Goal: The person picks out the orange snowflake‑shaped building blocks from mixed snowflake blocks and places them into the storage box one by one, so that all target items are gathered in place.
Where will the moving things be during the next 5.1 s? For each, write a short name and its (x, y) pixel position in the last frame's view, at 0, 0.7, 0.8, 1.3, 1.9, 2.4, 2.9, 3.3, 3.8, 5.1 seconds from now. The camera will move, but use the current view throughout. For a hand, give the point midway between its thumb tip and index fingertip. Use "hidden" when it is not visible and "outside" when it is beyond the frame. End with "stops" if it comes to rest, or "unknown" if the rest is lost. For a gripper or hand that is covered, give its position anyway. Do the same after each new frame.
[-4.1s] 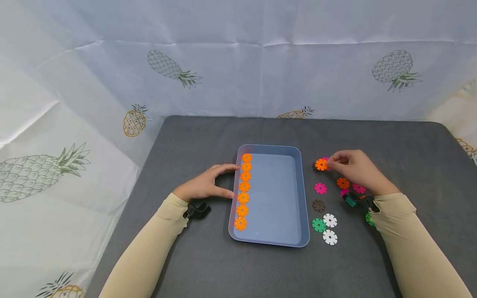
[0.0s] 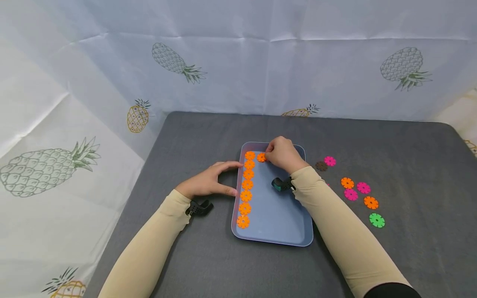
right hand: (268, 158) (266, 157) (267, 158) (265, 157) (268, 158) (271, 158) (270, 164) (271, 168) (272, 174) (289, 187)

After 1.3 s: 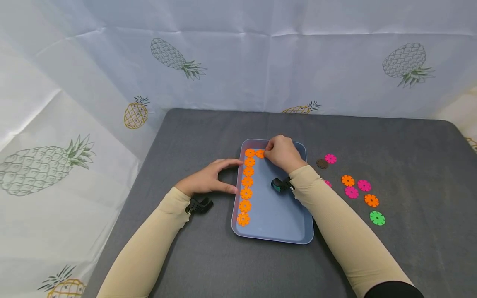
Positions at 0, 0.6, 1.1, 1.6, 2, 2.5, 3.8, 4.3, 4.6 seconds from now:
right hand: (266, 155) (269, 156) (272, 156) (271, 162) (273, 166) (274, 172) (291, 185) (311, 174) (321, 169)

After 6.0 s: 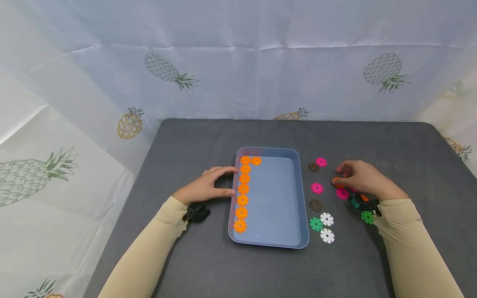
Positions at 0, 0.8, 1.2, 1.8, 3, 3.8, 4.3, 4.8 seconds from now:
orange snowflake block: (339, 184) (336, 181) (332, 183) (326, 180) (312, 164) (290, 160) (278, 162) (268, 164)
right hand: (338, 180) (339, 185) (337, 182) (331, 179) (318, 163) (294, 158) (282, 160) (272, 161)

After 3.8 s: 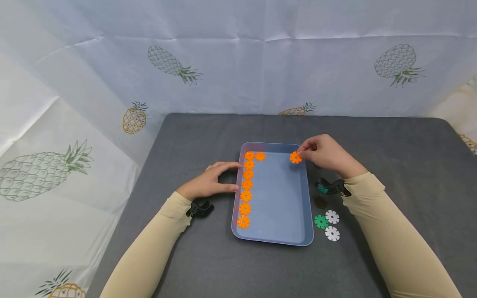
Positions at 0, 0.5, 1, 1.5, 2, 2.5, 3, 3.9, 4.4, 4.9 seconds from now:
orange snowflake block: (296, 157) (283, 158) (273, 161) (264, 163) (262, 164) stops
right hand: (300, 155) (287, 156) (277, 158) (268, 160) (266, 161) (266, 163) (265, 164) (265, 163) (268, 159) (280, 158)

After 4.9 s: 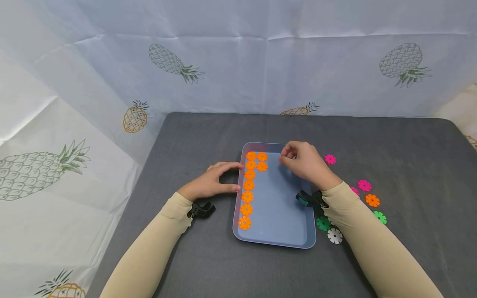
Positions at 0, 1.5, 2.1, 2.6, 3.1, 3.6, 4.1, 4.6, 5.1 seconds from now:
orange snowflake block: (373, 200) (373, 200) (373, 200) (373, 199) (373, 199) (373, 200) (371, 202) (360, 195) (341, 188)
right hand: (282, 159) (336, 175) (358, 191) (371, 203) (375, 202) (376, 202) (375, 204) (362, 199) (342, 192)

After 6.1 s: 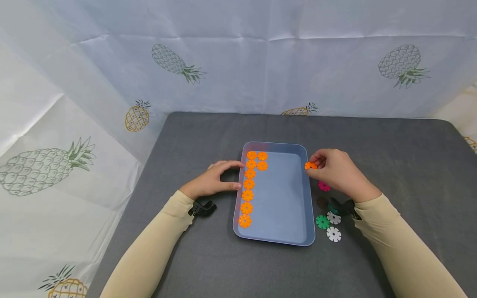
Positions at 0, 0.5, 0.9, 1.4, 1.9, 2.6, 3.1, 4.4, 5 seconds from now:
orange snowflake block: (311, 166) (293, 162) (280, 162) (267, 164) (262, 169) (262, 174) stops
right hand: (309, 170) (293, 164) (280, 166) (266, 169) (262, 172) (260, 179) stops

